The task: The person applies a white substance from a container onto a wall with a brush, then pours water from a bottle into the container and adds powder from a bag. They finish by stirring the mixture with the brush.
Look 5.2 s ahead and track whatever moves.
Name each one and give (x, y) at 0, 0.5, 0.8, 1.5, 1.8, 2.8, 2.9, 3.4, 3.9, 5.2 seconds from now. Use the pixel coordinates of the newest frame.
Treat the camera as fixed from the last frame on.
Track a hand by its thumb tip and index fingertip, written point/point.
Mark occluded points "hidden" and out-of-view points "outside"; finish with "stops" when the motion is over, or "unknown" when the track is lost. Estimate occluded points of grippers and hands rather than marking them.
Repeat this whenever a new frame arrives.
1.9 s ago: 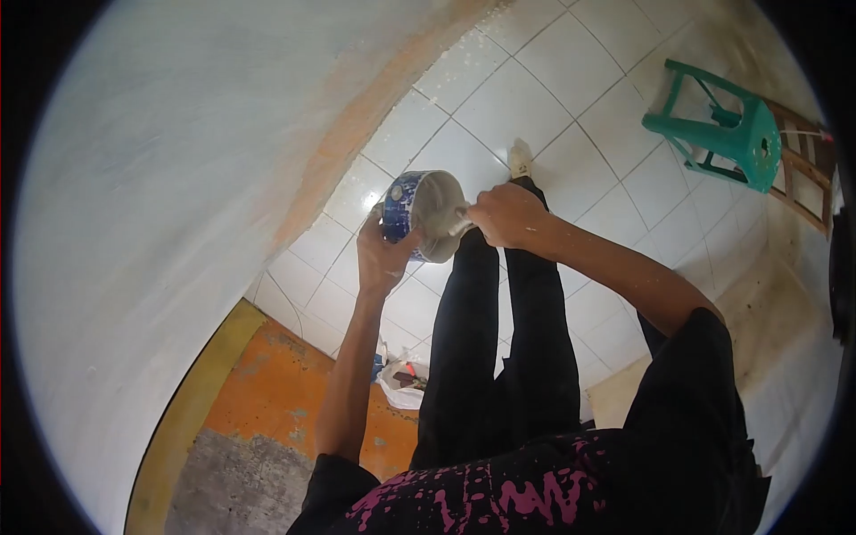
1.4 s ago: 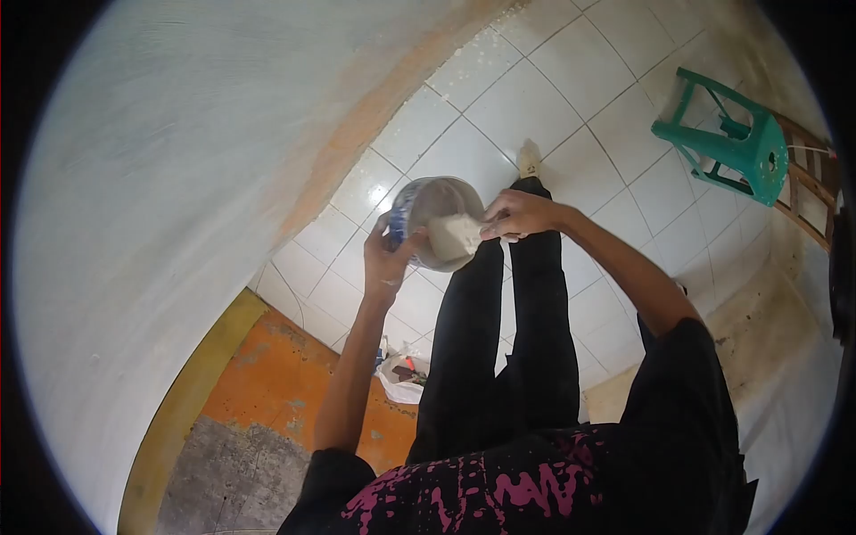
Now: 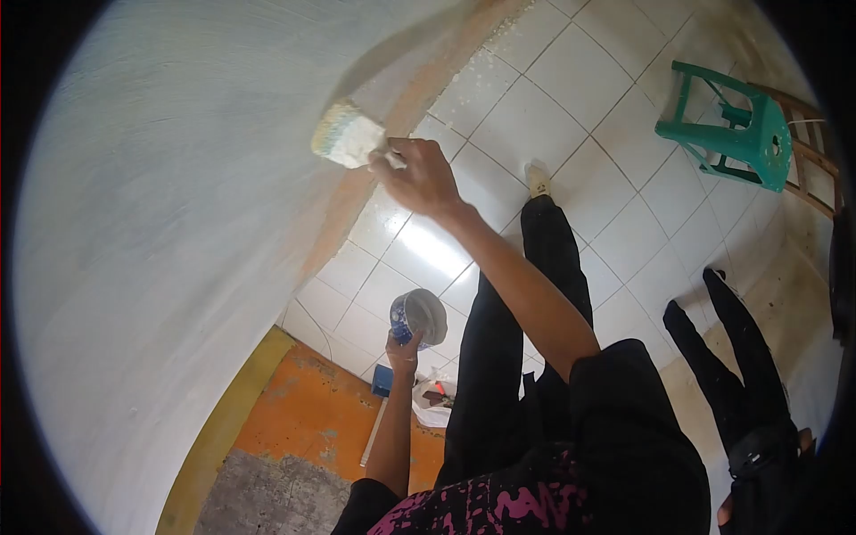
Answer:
round blue paint tin: (419, 318) (436, 326) (438, 328) (436, 345) (436, 343) (444, 347) (444, 346) (439, 330) (440, 327) (619, 431)
paintbrush with red-tipped handle: (364, 143) (406, 114) (348, 148) (392, 116) (351, 135) (386, 123) (413, 127) (343, 167) (398, 122) (656, 421)
left hand: (421, 331)/(410, 327) (437, 339)/(426, 335) (439, 343)/(428, 337) (436, 360)/(427, 356) (437, 360)/(427, 356) (447, 363)/(436, 360) (448, 360)/(436, 358) (442, 346)/(432, 344) (440, 342)/(432, 342) (587, 459)/(578, 406)
right hand: (370, 156)/(377, 156) (399, 124)/(414, 124) (358, 167)/(374, 166) (393, 120)/(405, 146) (365, 138)/(375, 145) (389, 126)/(387, 128) (406, 128)/(410, 134) (355, 172)/(369, 180) (397, 128)/(411, 140) (668, 436)/(671, 419)

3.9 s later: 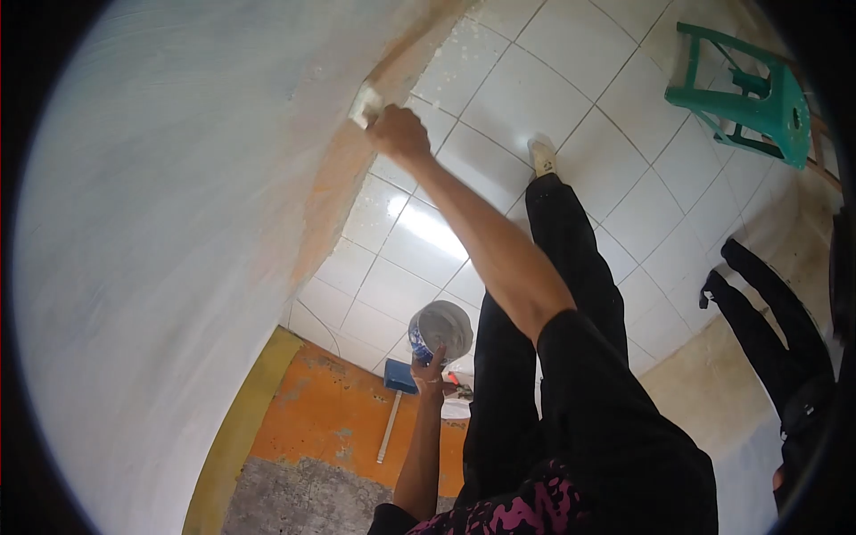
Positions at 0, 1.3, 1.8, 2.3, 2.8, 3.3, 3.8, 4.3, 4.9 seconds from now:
round blue paint tin: (440, 333) (632, 441) (792, 351) hidden hidden (808, 130) (796, 114) stops
paintbrush with red-tipped handle: (369, 108) (678, 452) (808, 351) hidden hidden hidden hidden hidden hidden
left hand: (443, 348)/(435, 346) (593, 518)/(590, 455) (783, 417)/(768, 372) unknown
right hand: (367, 116)/(387, 127) (688, 487)/(694, 459) (824, 368)/(822, 350) unknown

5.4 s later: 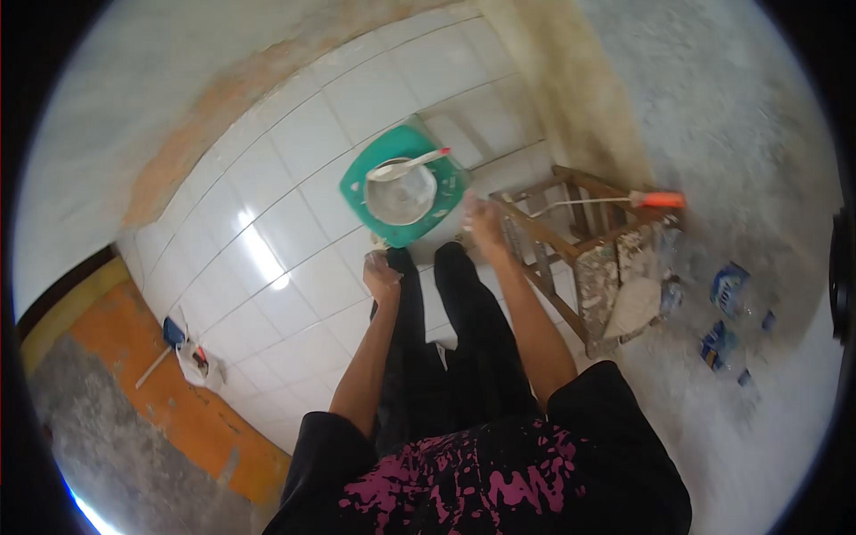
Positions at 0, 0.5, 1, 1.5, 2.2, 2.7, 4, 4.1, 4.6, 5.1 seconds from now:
clear plastic bag of white material: (635, 301) (635, 301) (635, 299) (637, 300) (597, 309) (444, 279) (410, 250) (410, 252) (411, 253) (417, 253)
left hand: (378, 251)/(379, 254) (500, 265)/(497, 265) (481, 287)/(479, 284) (462, 281)/(460, 278) (580, 357)/(601, 296) (452, 280)/(459, 272) (400, 248)/(418, 256) (401, 250)/(421, 259) (400, 253)/(418, 252) (413, 256)/(423, 273)
right hand: (462, 200)/(460, 205) (641, 308)/(640, 302) (658, 313)/(664, 307) (660, 323)/(661, 325) (633, 368)/(633, 369) (437, 222)/(432, 229) (398, 210)/(398, 210) (397, 211)/(397, 213) (395, 210)/(394, 218) (394, 211)/(393, 220)

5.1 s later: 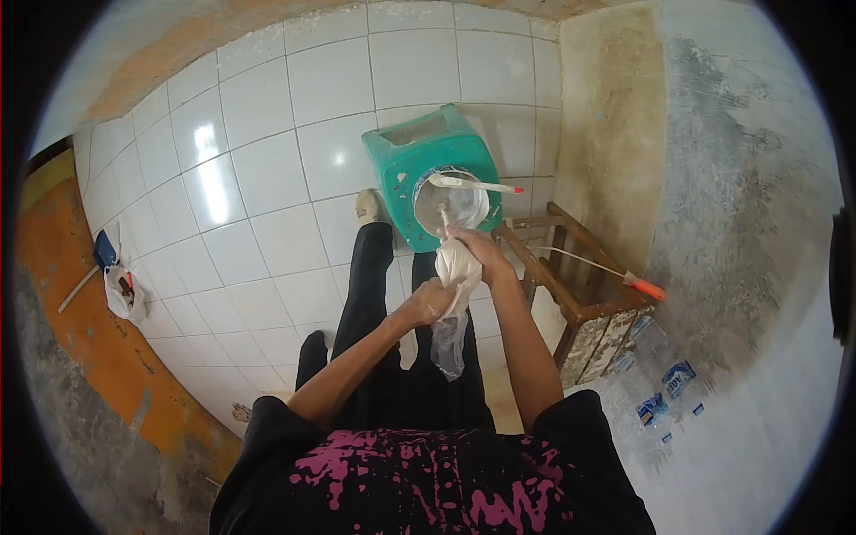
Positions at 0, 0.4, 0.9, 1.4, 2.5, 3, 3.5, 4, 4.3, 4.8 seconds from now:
clear plastic bag of white material: (456, 277) (464, 276) (464, 273) (466, 268) (466, 264) (469, 266) (473, 266) (475, 268) (476, 264) (481, 263)
left hand: (462, 286)/(454, 297) (478, 298)/(453, 295) (485, 292)/(465, 293) (489, 283)/(470, 288) (479, 283)/(475, 281) (474, 289)/(479, 273) (483, 286)/(474, 286) (477, 296)/(483, 278) (486, 292)/(475, 282) (483, 290)/(484, 284)
right hand: (450, 229)/(441, 235) (456, 228)/(451, 234) (452, 224)/(448, 231) (445, 221)/(451, 230) (451, 217)/(455, 225) (454, 217)/(458, 228) (460, 220)/(463, 228) (463, 221)/(467, 231) (465, 219)/(468, 227) (474, 217)/(481, 226)

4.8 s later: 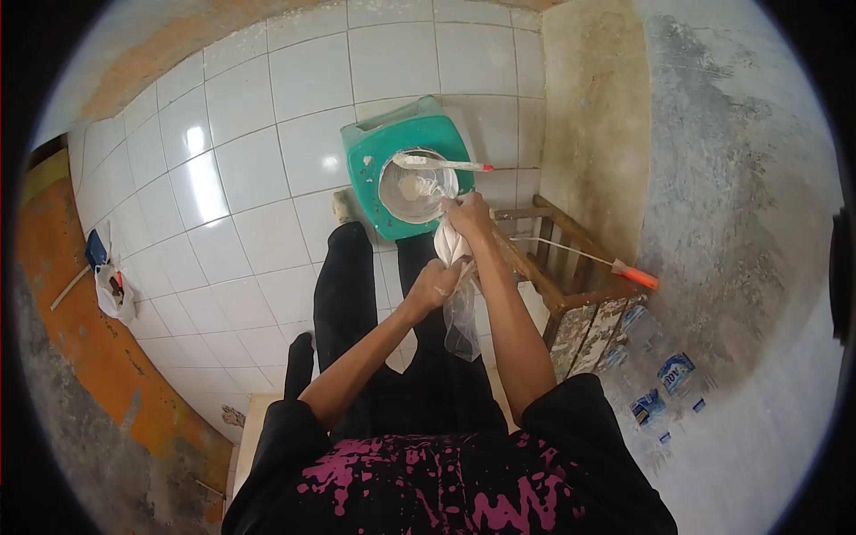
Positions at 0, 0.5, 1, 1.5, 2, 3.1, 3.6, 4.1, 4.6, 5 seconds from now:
clear plastic bag of white material: (451, 247) (447, 260) (419, 271) (404, 261) (413, 266) (407, 265) (408, 264) (410, 269) (410, 274) (412, 275)
left hand: (453, 276)/(455, 270) (446, 273)/(441, 280) (417, 292)/(409, 283) (417, 280)/(399, 278) (435, 302)/(414, 292) (404, 243)/(405, 265) (413, 287)/(399, 295) (418, 289)/(402, 287) (367, 231)/(410, 280) (413, 265)/(407, 280)
right hand: (442, 198)/(451, 209) (447, 204)/(440, 212) (432, 216)/(416, 219) (432, 221)/(412, 224) (428, 221)/(399, 224) (427, 210)/(408, 214) (425, 214)/(409, 218) stops

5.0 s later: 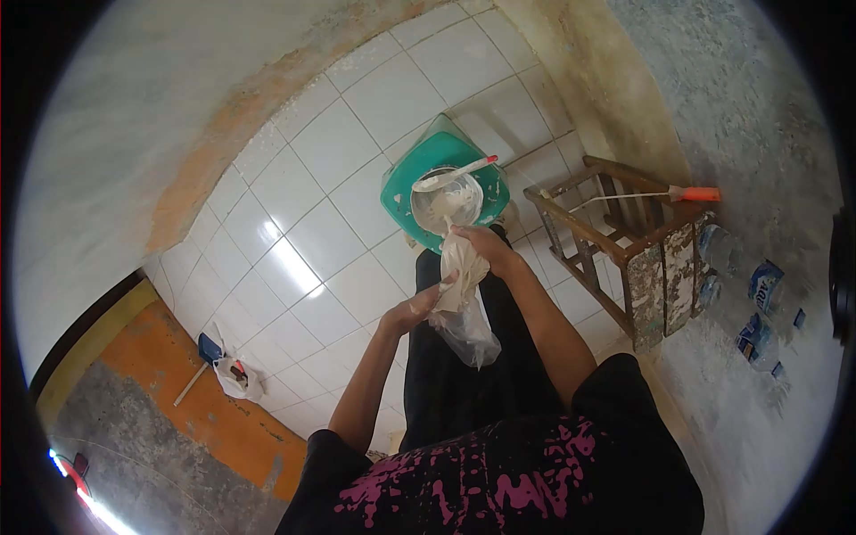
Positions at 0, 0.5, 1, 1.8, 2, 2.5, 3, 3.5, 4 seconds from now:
left hand: (448, 272)/(462, 286) (463, 283)/(465, 307) (469, 282)/(464, 307) (465, 287)/(461, 299) (416, 264)/(463, 285) (414, 269)/(460, 288) (414, 271)/(460, 287) (410, 263)/(453, 280) (406, 257)/(462, 277)
right hand: (454, 227)/(447, 237) (458, 227)/(453, 238) (459, 224)/(453, 236) (457, 223)/(451, 235) (459, 222)/(454, 234) (458, 224)/(453, 234) (456, 228)/(450, 235) (457, 224)/(448, 234) (472, 221)/(456, 233)

